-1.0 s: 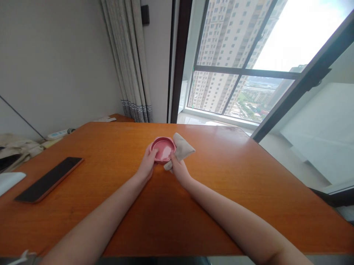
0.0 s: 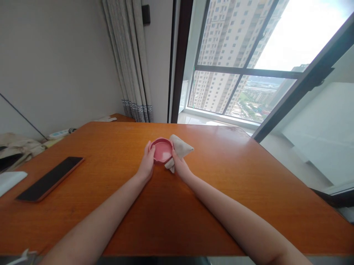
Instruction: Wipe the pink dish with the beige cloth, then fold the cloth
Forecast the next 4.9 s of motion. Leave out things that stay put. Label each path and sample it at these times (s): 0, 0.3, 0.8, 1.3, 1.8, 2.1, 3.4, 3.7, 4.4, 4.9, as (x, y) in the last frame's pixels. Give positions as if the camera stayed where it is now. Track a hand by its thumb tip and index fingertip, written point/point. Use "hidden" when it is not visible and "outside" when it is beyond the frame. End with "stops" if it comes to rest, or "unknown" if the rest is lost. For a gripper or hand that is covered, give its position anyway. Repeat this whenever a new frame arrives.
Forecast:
pink dish: (162, 150) (167, 158) (167, 156) (167, 154) (168, 155) (166, 156) (158, 148) (164, 152) (162, 152) (161, 151)
beige cloth: (180, 148) (181, 145) (182, 143) (184, 145) (183, 145) (182, 147) (174, 155) (182, 146) (176, 160) (178, 154)
left hand: (155, 145)/(153, 141) (161, 148)/(162, 147) (163, 150)/(162, 150) (162, 148)/(162, 147) (164, 149)/(163, 148) (163, 150)/(163, 148) (150, 146)/(151, 145) (160, 148)/(158, 148) (156, 148)/(156, 144) (154, 148)/(155, 147)

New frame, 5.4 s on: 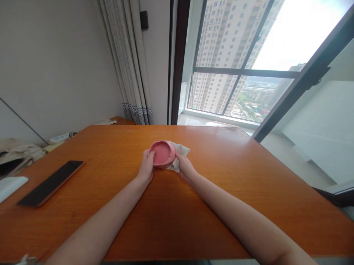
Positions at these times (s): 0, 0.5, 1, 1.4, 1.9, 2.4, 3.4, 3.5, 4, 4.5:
pink dish: (163, 154) (160, 152) (170, 155) (223, 149) (225, 151) (228, 152) stops
beige cloth: (178, 156) (177, 157) (168, 175) (168, 163) (168, 164) (168, 164) (172, 163) stops
left hand: (155, 149)/(155, 148) (149, 147)/(151, 144) (161, 148)/(165, 146) (178, 181)/(175, 175) (172, 176)/(173, 177) (171, 176)/(172, 177) (144, 156)/(142, 158) (145, 153)/(142, 158) (149, 158)/(146, 160) (149, 157)/(146, 160)
right hand: (174, 151)/(171, 149) (173, 152)/(170, 150) (177, 149)/(177, 143) (231, 147)/(228, 143) unknown

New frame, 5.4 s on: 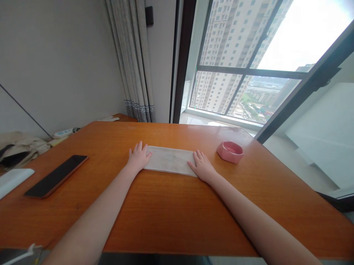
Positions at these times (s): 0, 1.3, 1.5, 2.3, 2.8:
beige cloth: (171, 160) (169, 161) (170, 162) (237, 184) (252, 184)
left hand: (152, 152)/(148, 146) (178, 163)/(177, 160) (161, 155)/(159, 150) (176, 167)/(177, 168) (176, 167)/(176, 169)
right hand: (188, 162)/(194, 153) (188, 165)/(185, 157) (186, 163)/(184, 156) (217, 181)/(216, 169) (215, 170)/(210, 162)

